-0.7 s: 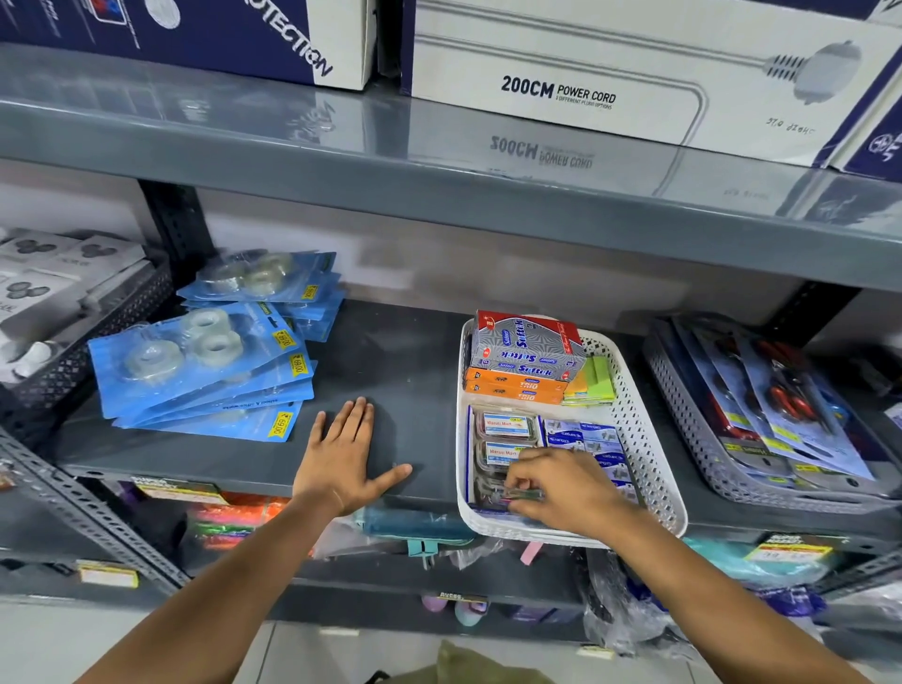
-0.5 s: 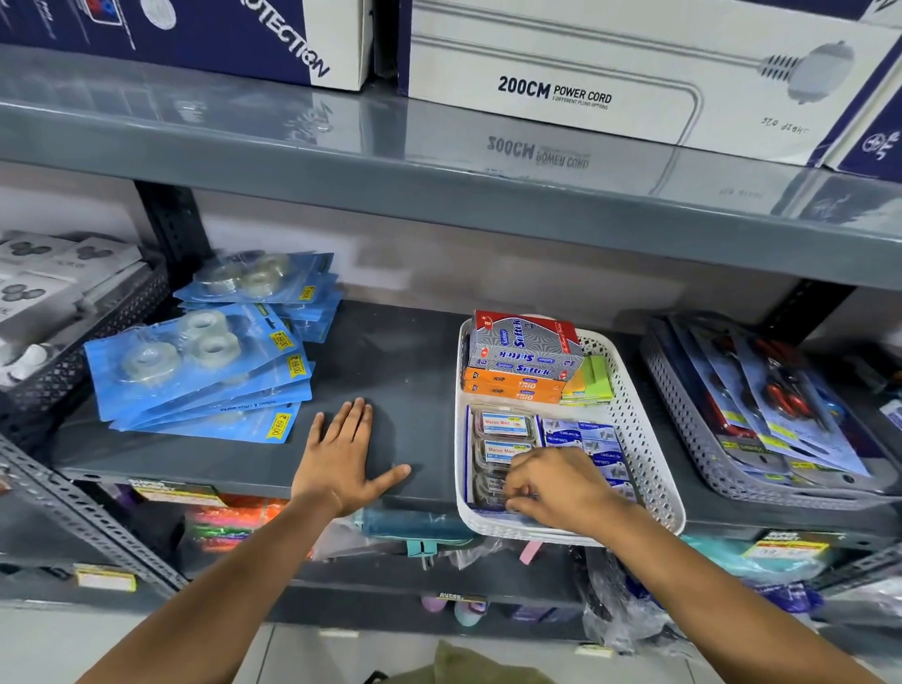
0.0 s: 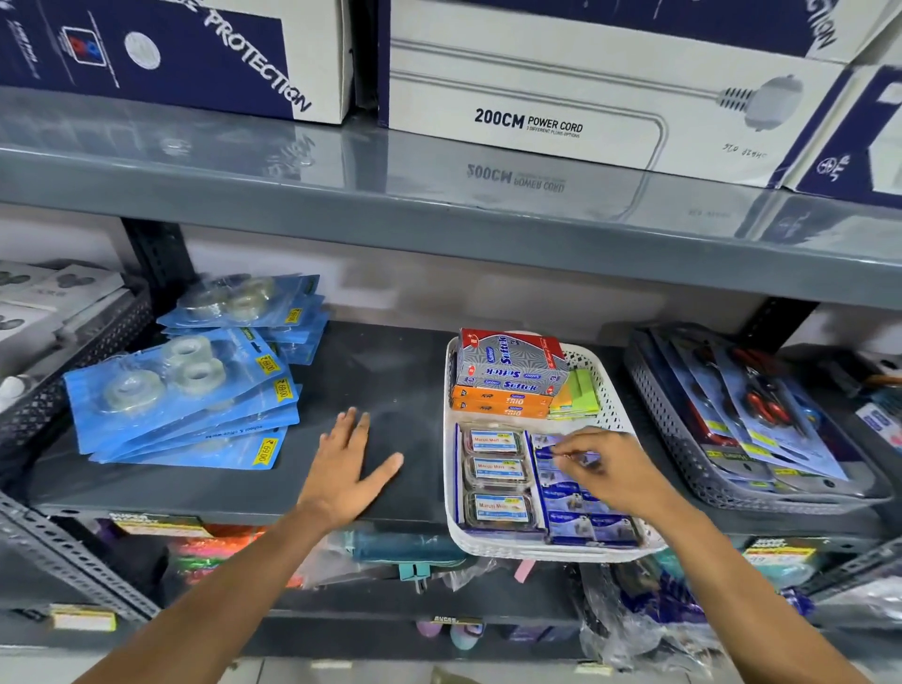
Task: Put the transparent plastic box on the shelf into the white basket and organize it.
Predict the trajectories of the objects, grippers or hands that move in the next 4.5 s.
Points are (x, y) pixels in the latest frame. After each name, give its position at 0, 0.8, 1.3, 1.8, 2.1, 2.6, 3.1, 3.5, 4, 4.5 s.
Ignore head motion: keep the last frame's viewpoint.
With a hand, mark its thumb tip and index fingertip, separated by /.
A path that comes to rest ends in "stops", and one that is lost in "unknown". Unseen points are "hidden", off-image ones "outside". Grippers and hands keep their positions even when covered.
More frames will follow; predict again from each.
white perforated basket: (547, 448) (547, 448) (547, 448) (547, 448) (547, 448) (547, 448) (552, 441) (546, 440) (535, 411) (537, 412)
small transparent plastic box: (500, 509) (504, 507) (506, 506) (513, 505) (513, 497) (513, 479) stops
cardboard tray of clear boxes: (498, 474) (492, 466) (506, 471) (521, 467) (525, 458) (532, 438) (569, 408) stops
pack of small blue boxes: (575, 494) (574, 467) (598, 471) (603, 476) (604, 471) (597, 448) (638, 412) stops
left hand: (404, 456)/(366, 410) (559, 517)/(511, 435) (503, 503)/(504, 434) (527, 529)/(518, 431) (528, 519)/(519, 431) (530, 509)/(513, 419) (468, 428)/(472, 418) (454, 436)/(469, 414) (450, 400)/(459, 386) (454, 399)/(464, 390)
right hand: (555, 459)/(550, 451) (558, 489)/(563, 440) (565, 514)/(560, 447) (586, 543)/(556, 445) (583, 537)/(552, 441) (576, 510)/(550, 420) (656, 434)/(625, 424) (638, 435)/(626, 426) (618, 406)/(608, 394) (617, 407)/(606, 397)

